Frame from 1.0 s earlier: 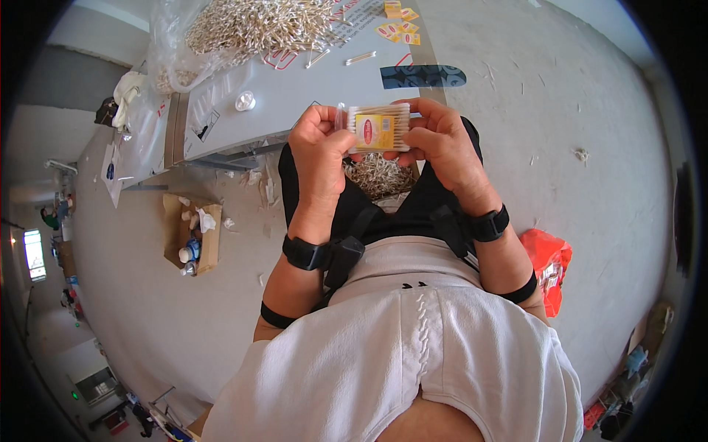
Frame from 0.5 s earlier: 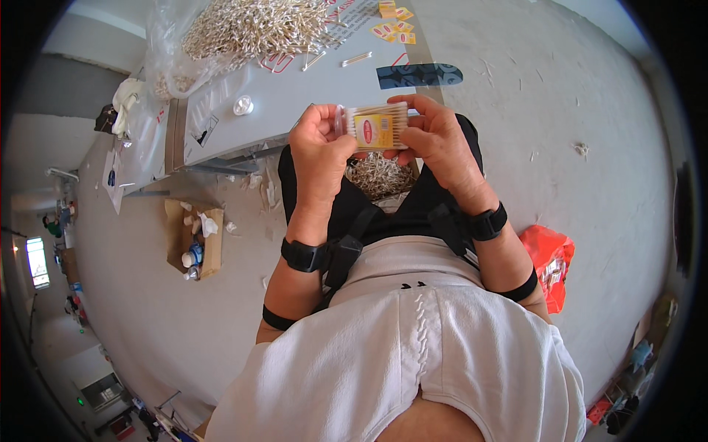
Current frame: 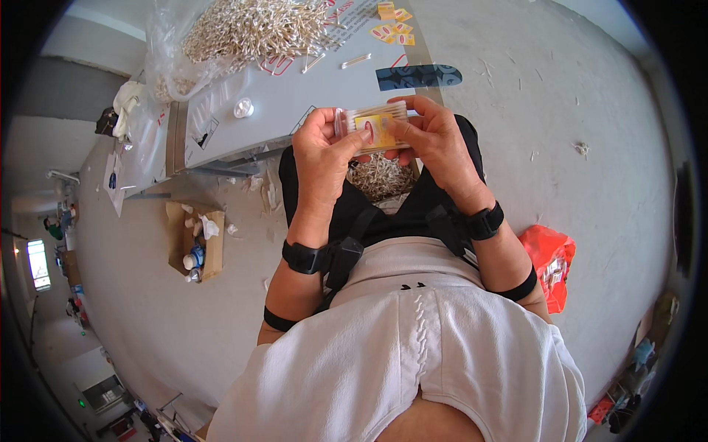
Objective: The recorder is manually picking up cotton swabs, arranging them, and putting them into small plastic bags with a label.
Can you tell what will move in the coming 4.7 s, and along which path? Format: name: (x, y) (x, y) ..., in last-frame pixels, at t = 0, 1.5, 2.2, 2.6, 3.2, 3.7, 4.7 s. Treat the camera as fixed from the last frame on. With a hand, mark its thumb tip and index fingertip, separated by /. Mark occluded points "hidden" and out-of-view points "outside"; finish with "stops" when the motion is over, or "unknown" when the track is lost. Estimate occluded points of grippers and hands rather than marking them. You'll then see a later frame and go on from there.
clear plastic bag of cotton swabs with yellow label: (374, 128) (361, 126) (365, 118) (367, 118) (371, 111) (372, 118) (371, 134)
left hand: (363, 130)/(354, 116) (341, 123)/(338, 91) (345, 123)/(338, 98) (347, 124)/(338, 99) (345, 116)/(341, 98) (377, 126)/(363, 110) (389, 145)/(381, 116)
right hand: (396, 121)/(387, 106) (370, 153)/(372, 116) (367, 141)/(377, 101) (373, 134)/(375, 104) (375, 136)/(380, 103) (385, 136)/(380, 105) (398, 137)/(398, 126)

